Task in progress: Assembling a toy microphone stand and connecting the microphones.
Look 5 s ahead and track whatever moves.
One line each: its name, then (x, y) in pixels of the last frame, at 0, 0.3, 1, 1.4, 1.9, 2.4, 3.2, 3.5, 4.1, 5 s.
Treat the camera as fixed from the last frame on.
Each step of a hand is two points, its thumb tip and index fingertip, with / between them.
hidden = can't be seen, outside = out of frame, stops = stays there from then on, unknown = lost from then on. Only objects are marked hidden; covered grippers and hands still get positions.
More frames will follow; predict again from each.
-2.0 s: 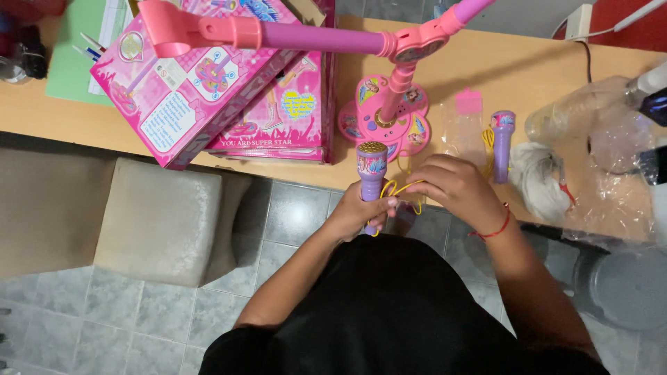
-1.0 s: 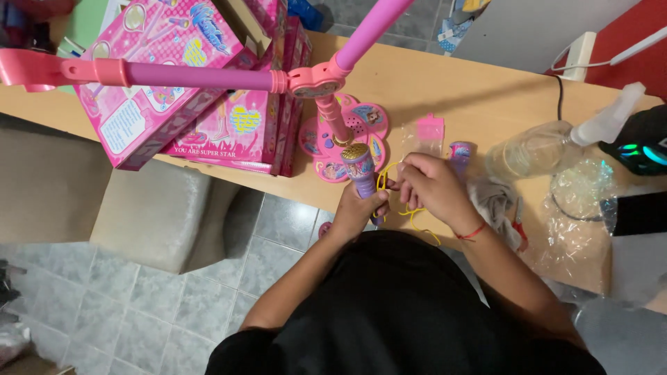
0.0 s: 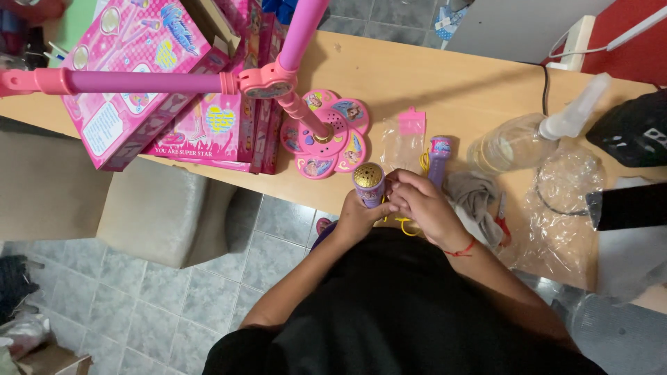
purple toy microphone with yellow cord: (371, 194) (358, 187) (356, 191) (360, 194) (365, 202) (328, 185) (238, 166) (228, 178) (229, 209) (223, 219)
left hand: (405, 207)/(391, 200) (390, 193)/(384, 190) (382, 198)/(384, 188) (388, 203)/(385, 192) (399, 217)/(393, 190) (352, 184)/(356, 176) (254, 156)/(262, 155) (249, 174)/(259, 172) (248, 212)/(260, 207) (243, 223)/(249, 220)
right hand: (394, 186)/(386, 189) (393, 196)/(377, 180) (395, 193)/(382, 186) (382, 202)/(385, 197) (382, 200)/(404, 185) (372, 217)/(372, 199) (394, 249)/(389, 246) (372, 271)/(373, 258) (269, 265)/(271, 258) (246, 261)/(242, 250)

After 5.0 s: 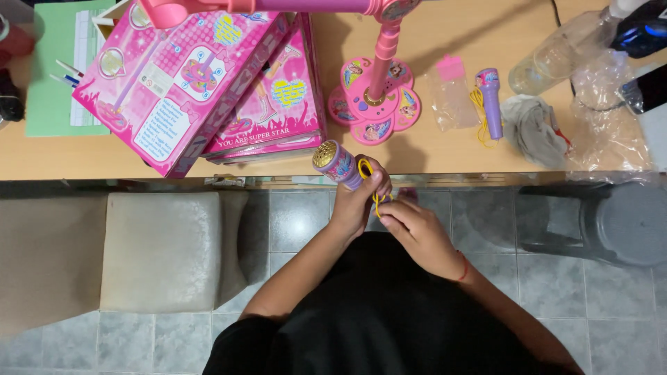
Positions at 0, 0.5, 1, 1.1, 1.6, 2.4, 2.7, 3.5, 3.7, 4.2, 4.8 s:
purple toy microphone with yellow cord: (352, 179) (345, 178) (343, 176) (342, 175) (338, 177) (345, 182) (355, 184) (373, 173) (379, 162) (391, 131) (403, 100)
left hand: (381, 173)/(379, 173) (365, 175)/(367, 176) (362, 177)/(369, 180) (361, 175)/(368, 180) (357, 175)/(367, 175) (373, 180)/(377, 171) (386, 182)/(388, 173) (386, 180)/(374, 156) (394, 168)/(378, 152) (409, 139)/(396, 128) (426, 107)/(421, 103)
right hand: (384, 217)/(372, 211) (379, 217)/(380, 216) (407, 202)/(402, 201) (405, 203)/(402, 202) (404, 206)/(401, 210) (381, 205)/(381, 208) (379, 199)/(380, 177) (384, 193)/(386, 180) (395, 182)/(394, 176) (415, 157)/(408, 133) (450, 137)/(452, 150)

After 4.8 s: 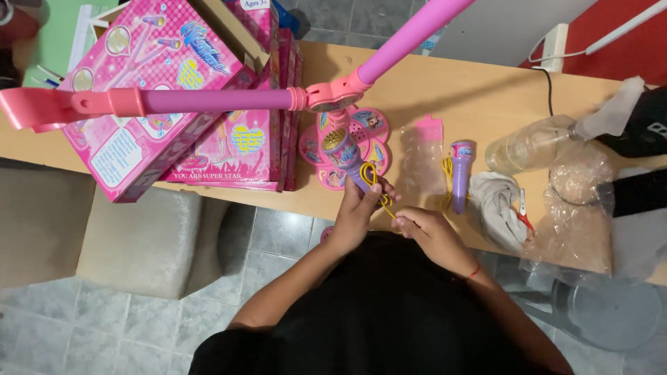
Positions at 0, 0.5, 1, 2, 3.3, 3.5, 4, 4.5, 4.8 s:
purple toy microphone with yellow cord: (355, 172) (368, 182) (360, 214) (367, 227) (343, 242) (340, 243) (326, 235) stops
left hand: (376, 185)/(374, 177) (383, 197)/(378, 185) (388, 230)/(390, 211) (381, 239)/(374, 210) (353, 267)/(350, 222) (347, 270)/(348, 229) (336, 256)/(338, 227) (336, 249)/(335, 219) (337, 245)/(336, 214)
right hand: (396, 218)/(396, 229) (401, 219)/(402, 218) (418, 230)/(424, 244) (405, 236)/(399, 240) (344, 256)/(352, 252) (350, 260)/(352, 248) (357, 261)/(357, 253) (344, 259)/(344, 257) (340, 259)/(342, 253)

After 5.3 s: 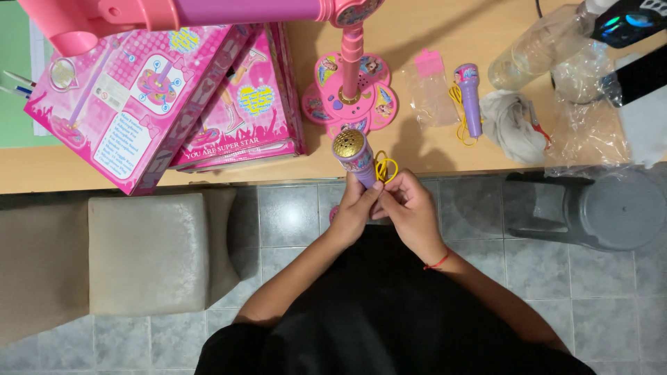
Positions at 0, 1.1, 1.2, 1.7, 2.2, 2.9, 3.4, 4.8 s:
purple toy microphone with yellow cord: (364, 174) (363, 172) (365, 172) (383, 160) (398, 131) (421, 120) (417, 112) (425, 104)
left hand: (374, 183)/(367, 155) (380, 179)/(371, 152) (382, 179)/(372, 153) (407, 180)/(391, 140) (415, 150)/(405, 118) (442, 133)/(433, 116) (439, 123)/(430, 110) (450, 109)/(438, 100)
right hand: (381, 192)/(384, 189) (394, 189)/(398, 173) (396, 189)/(400, 173) (406, 164)/(413, 156) (427, 138)/(437, 136) (463, 105)/(458, 103) (465, 107)/(451, 100) (498, 122)/(497, 121)

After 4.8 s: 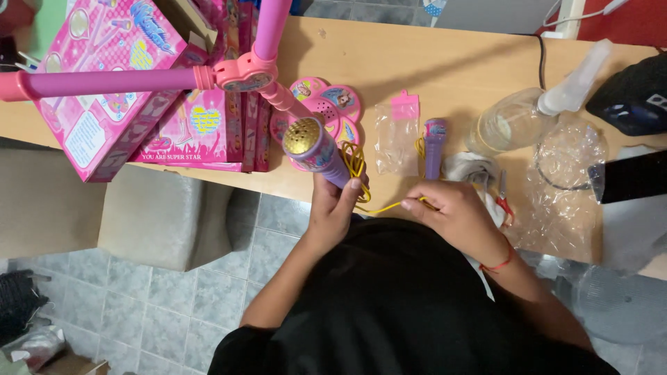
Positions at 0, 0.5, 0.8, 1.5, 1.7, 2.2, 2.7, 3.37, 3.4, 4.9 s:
purple toy microphone with yellow cord: (331, 169) (350, 177) (353, 180) (364, 178) (363, 175) (372, 182) (380, 181) (374, 185) (371, 184) (358, 171)
left hand: (355, 180)/(347, 167) (368, 184)/(363, 174) (376, 185)/(371, 173) (380, 193)/(369, 168) (380, 194)/(368, 163) (389, 204)/(381, 167) (391, 211)/(392, 176) (384, 211)/(387, 183) (382, 211)/(385, 182) (377, 189)/(374, 167)
right hand: (402, 205)/(405, 202) (403, 194)/(395, 195) (393, 190)/(391, 194) (382, 195)/(383, 188) (389, 203)/(385, 194) (386, 198)/(389, 182) (391, 190)/(394, 187) (428, 180)/(432, 176) (428, 185)/(432, 180) (402, 183)/(399, 180)

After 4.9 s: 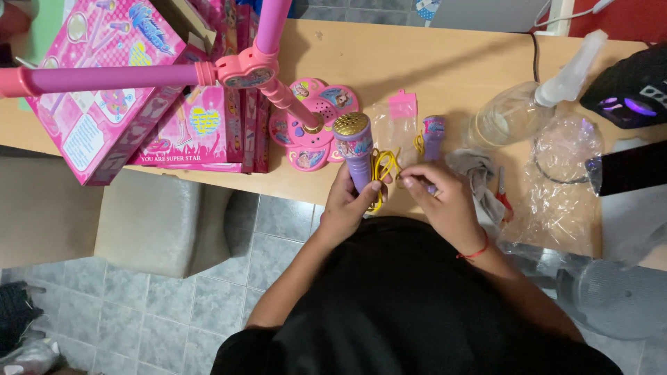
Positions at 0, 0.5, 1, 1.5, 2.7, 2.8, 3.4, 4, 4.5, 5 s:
purple toy microphone with yellow cord: (359, 167) (363, 173) (362, 175) (359, 173) (345, 173) (347, 174) (357, 177) (379, 175) (372, 170) (372, 166)
left hand: (378, 185)/(375, 163) (373, 182)/(367, 163) (374, 183)/(366, 159) (376, 181)/(371, 170) (368, 180)/(362, 172) (369, 184)/(363, 174) (375, 184)/(369, 173) (380, 184)/(374, 161) (386, 191)/(388, 172) (388, 185)/(388, 166)
right hand: (403, 177)/(400, 175) (393, 188)/(391, 195) (384, 192)/(383, 197) (381, 189)/(378, 192) (390, 198)/(380, 197) (399, 194)/(383, 197) (386, 184)/(387, 201) (390, 189)/(394, 196) (391, 179)/(394, 169) (402, 160)/(404, 154)

